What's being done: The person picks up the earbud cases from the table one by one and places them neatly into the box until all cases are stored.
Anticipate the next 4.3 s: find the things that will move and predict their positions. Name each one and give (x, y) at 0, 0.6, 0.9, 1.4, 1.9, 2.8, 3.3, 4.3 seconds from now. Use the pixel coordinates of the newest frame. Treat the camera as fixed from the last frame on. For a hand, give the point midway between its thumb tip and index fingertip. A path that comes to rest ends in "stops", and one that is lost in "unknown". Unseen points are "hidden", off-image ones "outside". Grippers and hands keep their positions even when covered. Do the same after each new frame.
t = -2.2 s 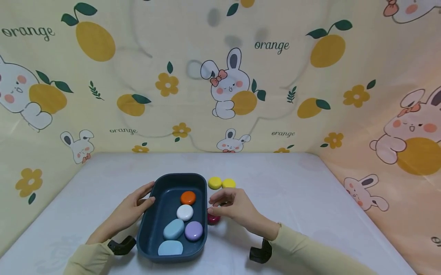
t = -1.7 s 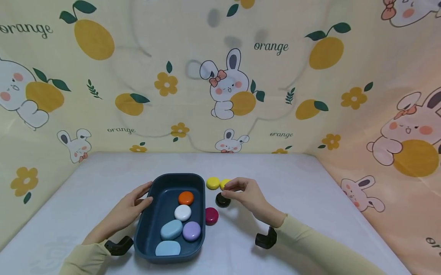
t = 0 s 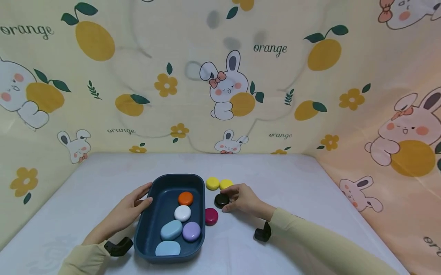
black round earbud case: (221, 201) (221, 200) (221, 201) (222, 196) (215, 189) (197, 220) (192, 226) (188, 247)
right hand: (225, 200) (225, 200) (225, 200) (226, 196) (219, 190) (201, 218) (198, 218) (221, 198)

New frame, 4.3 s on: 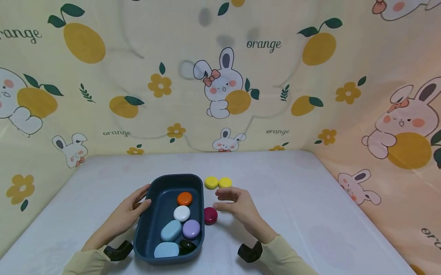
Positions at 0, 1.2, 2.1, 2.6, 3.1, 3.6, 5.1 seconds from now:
magenta round earbud case: (210, 215) (210, 215) (210, 216) (211, 216) (215, 210) (218, 197) (193, 206)
right hand: (219, 197) (215, 215) (213, 216) (213, 216) (218, 208) (221, 197) (200, 202)

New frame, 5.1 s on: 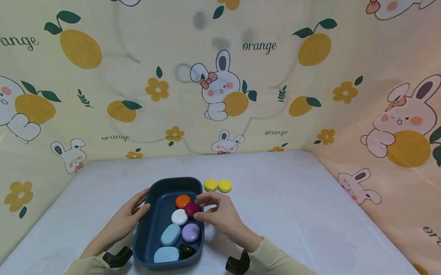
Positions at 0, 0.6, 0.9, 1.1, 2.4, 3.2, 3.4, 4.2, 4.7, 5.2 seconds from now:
right hand: (199, 205) (214, 193) (223, 183) (226, 178) (227, 184) (228, 187) (228, 187) (232, 186) (235, 185) (225, 183)

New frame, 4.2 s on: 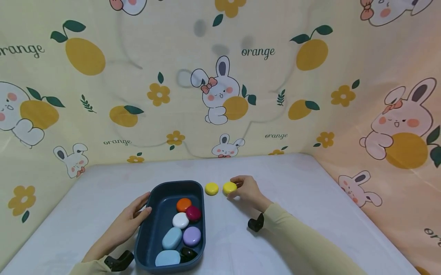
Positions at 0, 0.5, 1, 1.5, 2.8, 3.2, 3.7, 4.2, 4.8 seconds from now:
yellow round earbud case: (229, 188) (232, 187) (223, 186) (203, 188) (164, 216) stops
right hand: (233, 189) (235, 188) (226, 186) (206, 189) (180, 206) (200, 184) (215, 177) (219, 178) (220, 180)

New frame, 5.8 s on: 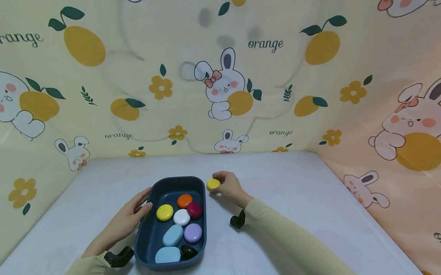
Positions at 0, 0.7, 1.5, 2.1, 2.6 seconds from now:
yellow round earbud case: (214, 185) (215, 185) (220, 175) (196, 185) (173, 213)
right hand: (215, 184) (217, 183) (221, 175) (198, 184) (175, 211)

